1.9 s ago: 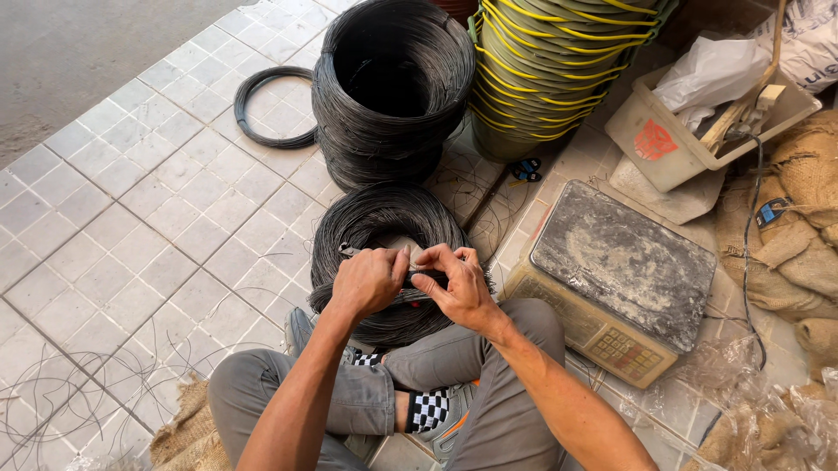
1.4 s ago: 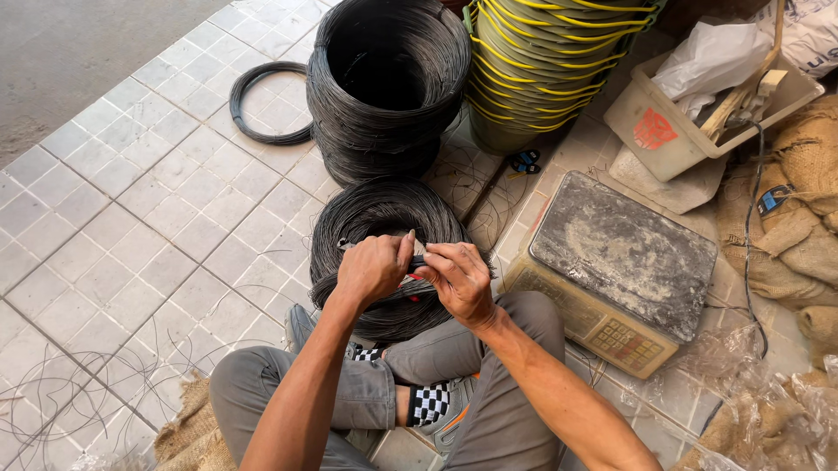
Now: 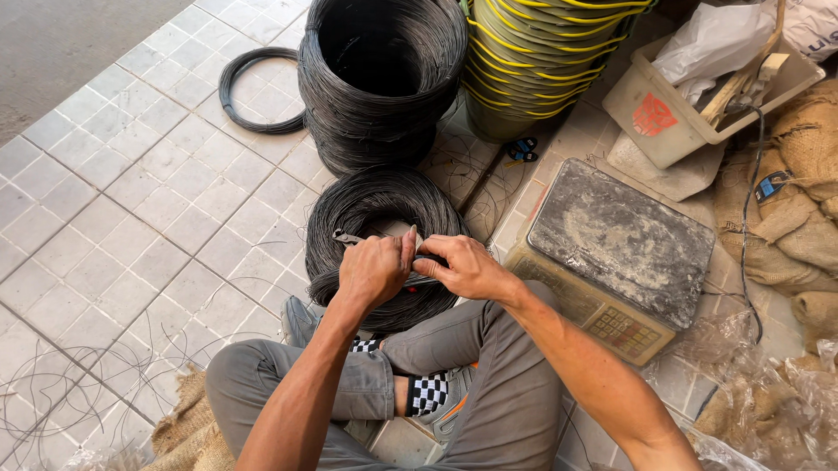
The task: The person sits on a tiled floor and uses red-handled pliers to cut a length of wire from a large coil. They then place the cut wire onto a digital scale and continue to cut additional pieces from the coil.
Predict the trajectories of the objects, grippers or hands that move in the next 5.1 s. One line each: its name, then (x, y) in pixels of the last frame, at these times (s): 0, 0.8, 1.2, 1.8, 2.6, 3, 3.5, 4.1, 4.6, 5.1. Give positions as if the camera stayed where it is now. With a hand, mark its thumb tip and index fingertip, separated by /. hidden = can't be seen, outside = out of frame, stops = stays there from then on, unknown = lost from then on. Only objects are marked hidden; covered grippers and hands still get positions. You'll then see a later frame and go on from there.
tied ring of black wire: (395, 281) (395, 278) (394, 280) (394, 275) (384, 289) (378, 289) (377, 280) (392, 293) (386, 295) (379, 276)
left hand: (413, 235)/(399, 267) (414, 232)/(400, 266) (406, 236)/(393, 268) (406, 226)/(395, 261) (412, 274)/(409, 290) (398, 282)/(388, 281) (377, 280)/(370, 261) (413, 324)/(397, 314) (391, 296)/(383, 291) (351, 284)/(342, 276)
right hand: (413, 262)/(421, 263) (411, 275)/(417, 251) (405, 274)/(410, 255) (403, 264)/(415, 250) (416, 252)/(417, 255) (397, 276)/(421, 273) (396, 280)/(398, 269) (407, 263)/(403, 262) (415, 268)/(428, 283) (396, 271)/(402, 239)

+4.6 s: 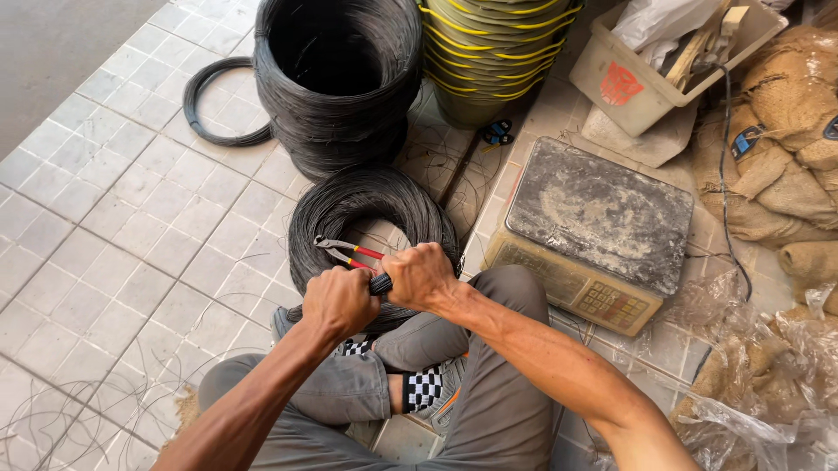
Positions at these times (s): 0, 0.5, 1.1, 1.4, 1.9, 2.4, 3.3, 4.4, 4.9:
tied ring of black wire: (367, 297) (356, 280) (372, 304) (374, 286) (365, 284) (350, 282) (362, 277) (364, 290) (379, 288)
left hand: (374, 297)/(366, 292) (331, 290)/(321, 283) (384, 338)/(357, 339) (398, 284)/(372, 294) (364, 289)/(356, 285) (346, 272)/(331, 274) (341, 276)/(327, 274) (359, 290)/(354, 268) (386, 294)/(368, 280)
right hand: (391, 267)/(405, 281) (371, 273)/(373, 240) (383, 282)/(364, 266) (368, 294)/(382, 253) (377, 273)/(386, 267) (356, 286)/(373, 287) (374, 269)/(379, 239) (380, 279)/(366, 250) (399, 266)/(398, 248)

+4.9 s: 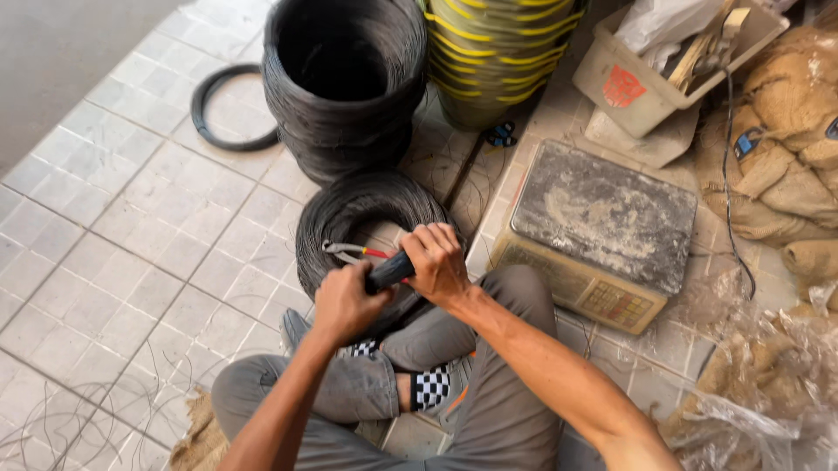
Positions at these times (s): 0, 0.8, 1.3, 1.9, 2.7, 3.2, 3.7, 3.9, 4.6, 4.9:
tied ring of black wire: (385, 288) (374, 290) (379, 296) (375, 288) (376, 283) (379, 302) (372, 280) (362, 276) (366, 286) (373, 285)
left hand: (391, 294)/(373, 280) (372, 290)/(358, 280) (407, 321)/(385, 309) (372, 293)/(362, 286) (376, 297)/(362, 289) (394, 315)/(378, 327) (365, 280)/(353, 278) (338, 250)/(335, 275) (366, 315)/(366, 295) (375, 284)/(366, 281)
right hand: (404, 266)/(402, 248) (391, 278)/(386, 262) (388, 266)/(391, 264) (395, 266)/(404, 276) (379, 274)/(385, 253) (399, 267)/(413, 276) (397, 264)/(408, 273) (396, 268)/(401, 272) (380, 280)/(381, 268) (399, 270)/(405, 273)

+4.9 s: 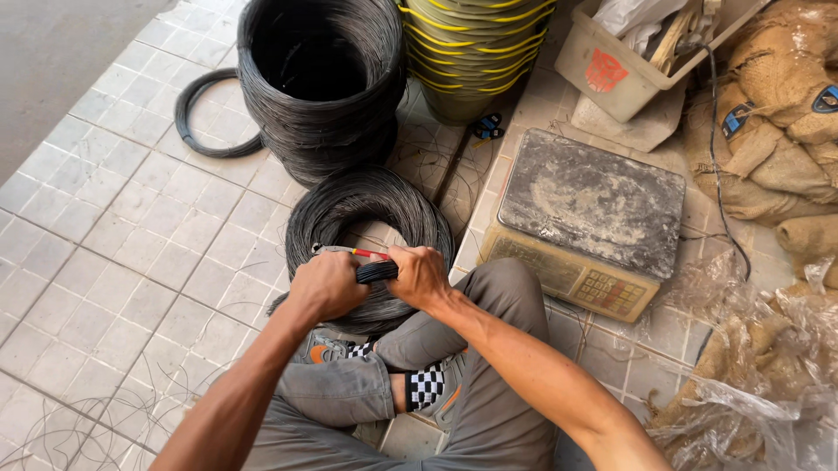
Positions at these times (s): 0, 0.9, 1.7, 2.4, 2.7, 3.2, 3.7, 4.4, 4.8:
tied ring of black wire: (361, 285) (356, 271) (351, 269) (371, 233) (389, 234) (358, 244) (344, 263) (348, 250) (347, 239)
left hand: (363, 283)/(355, 281) (311, 293)/(291, 299) (315, 241)/(305, 270) (286, 259)/(296, 300) (314, 267)/(327, 303) (273, 225)/(293, 248) (250, 240)/(267, 288) (207, 283)/(282, 256) (284, 249)/(276, 287)
right hand: (387, 268)/(393, 271) (406, 241)/(416, 241) (398, 253)/(416, 262) (417, 225)/(422, 244) (431, 221)/(449, 247) (414, 231)/(436, 252) (409, 234)/(418, 245) (426, 237)/(413, 230) (426, 233)/(414, 222)

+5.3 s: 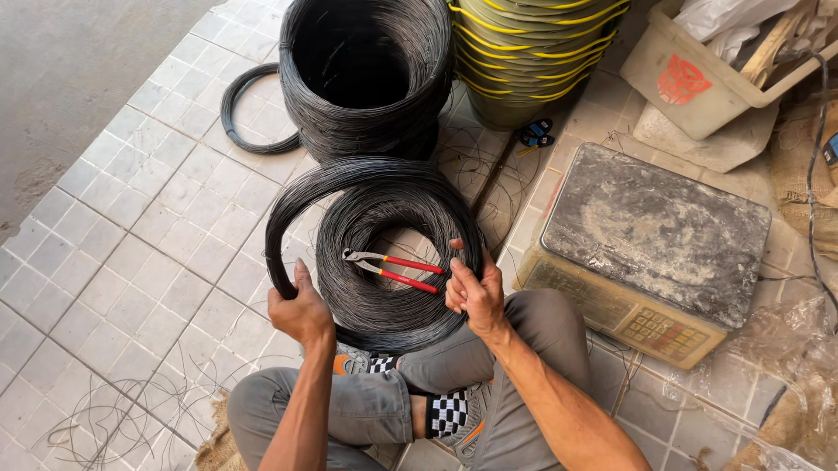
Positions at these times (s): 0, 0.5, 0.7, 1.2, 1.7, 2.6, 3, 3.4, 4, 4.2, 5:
tied ring of black wire: (375, 255) (377, 247) (375, 266) (384, 259) (384, 238) (375, 243) (394, 254) (382, 178) (374, 91) (376, 87) (354, 53)
left hand: (299, 262)/(299, 289) (262, 282)/(297, 257) (261, 312)/(326, 282) (294, 318)/(338, 317) (307, 281)/(319, 300) (300, 277)/(306, 300) (307, 288)/(310, 300) (293, 219)/(278, 237) (265, 131)/(241, 150) (279, 113)/(255, 138) (410, 301)/(392, 293)
right hand: (454, 261)/(451, 242) (463, 250)/(453, 237) (450, 254)/(448, 266) (453, 257)/(442, 245) (467, 248)/(462, 230) (463, 252)/(460, 235) (474, 258)/(469, 256) (457, 185)/(475, 188) (475, 91)/(493, 87) (467, 83)/(483, 86) (409, 273)/(401, 244)

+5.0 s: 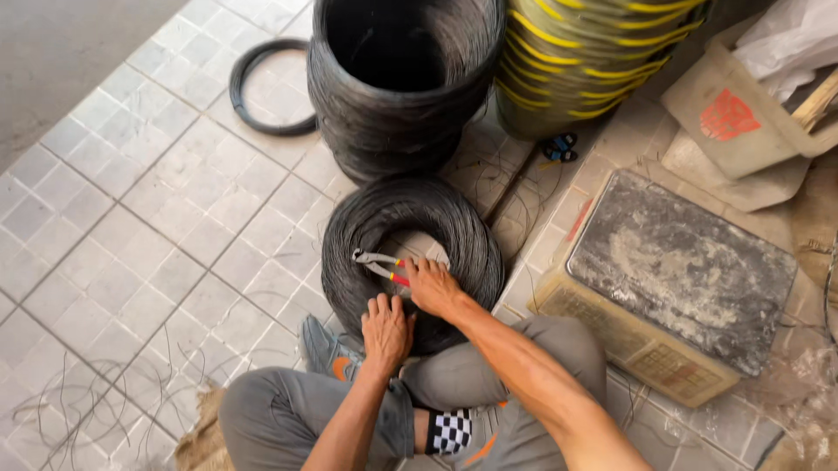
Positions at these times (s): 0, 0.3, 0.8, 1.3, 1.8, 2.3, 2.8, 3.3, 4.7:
red-handled pliers: (397, 270) (397, 267) (397, 218) (443, 252) (419, 274) (416, 271) (413, 220) (500, 215) (472, 211)
left hand: (417, 318)/(398, 308) (421, 322)/(394, 294) (416, 324)/(395, 295) (425, 330)/(405, 301) (425, 334)/(406, 305) (422, 338)/(407, 309) (423, 327)/(407, 307) (406, 294)/(390, 297) (430, 284)/(413, 284)
right hand: (415, 287)/(408, 257) (414, 285)/(418, 262) (390, 249)/(386, 230) (468, 267)/(457, 243) (415, 270)/(413, 271) (410, 264)/(409, 262) (449, 250)/(439, 217) (478, 228)/(487, 230) (441, 226)/(452, 226)

